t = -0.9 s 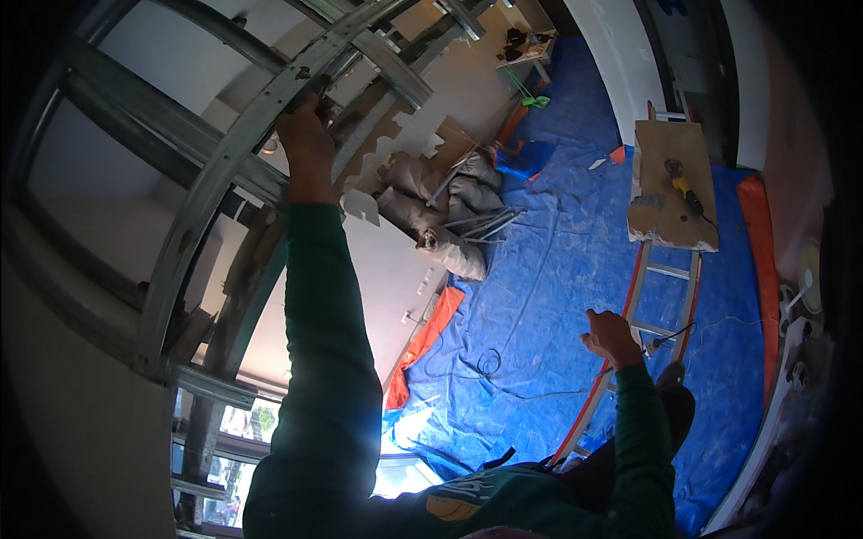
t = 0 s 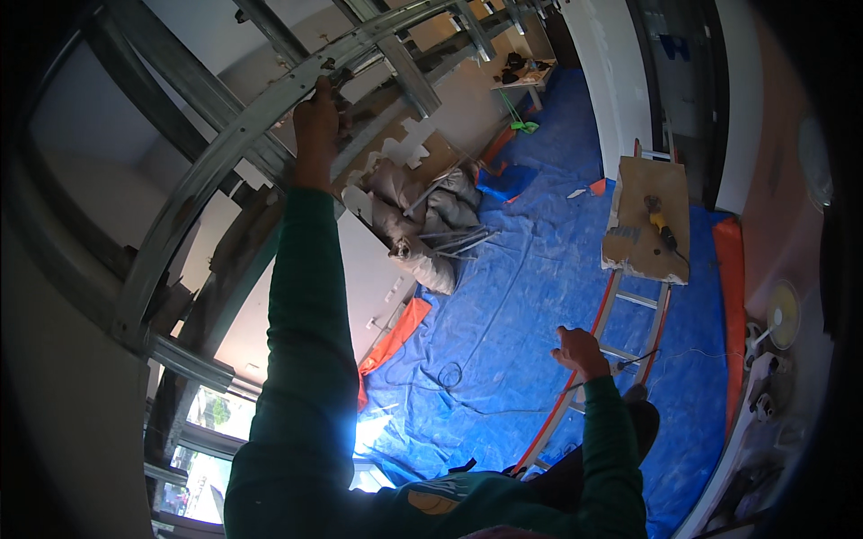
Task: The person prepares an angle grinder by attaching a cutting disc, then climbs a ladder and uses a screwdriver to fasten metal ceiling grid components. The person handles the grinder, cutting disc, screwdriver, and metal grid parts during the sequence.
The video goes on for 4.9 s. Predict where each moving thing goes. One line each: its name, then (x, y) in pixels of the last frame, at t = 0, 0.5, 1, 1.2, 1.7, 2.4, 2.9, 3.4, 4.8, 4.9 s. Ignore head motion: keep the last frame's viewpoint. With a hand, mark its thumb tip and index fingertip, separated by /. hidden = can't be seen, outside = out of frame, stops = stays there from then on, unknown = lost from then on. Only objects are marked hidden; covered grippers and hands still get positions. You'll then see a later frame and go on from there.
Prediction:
screwdriver with dark handle: (338, 81) (341, 83) (340, 78) (342, 75) (343, 77) (352, 80) (538, 264) (589, 282) stops
left hand: (332, 86)/(334, 88) (331, 85)/(333, 86) (333, 80)/(337, 90) (328, 81)/(333, 95) (331, 80)/(334, 88) (335, 78)/(346, 106) (527, 269)/(514, 261) (575, 300)/(572, 283) (374, 49)/(374, 48) (374, 49)/(373, 48)
right hand: (558, 350)/(562, 336) (558, 351)/(563, 336) (554, 350)/(561, 334) (555, 349)/(563, 334) (554, 349)/(563, 335) (551, 347)/(561, 335) (541, 313)/(535, 321) (591, 283)/(574, 283) (587, 284)/(573, 296) (584, 285)/(573, 295)

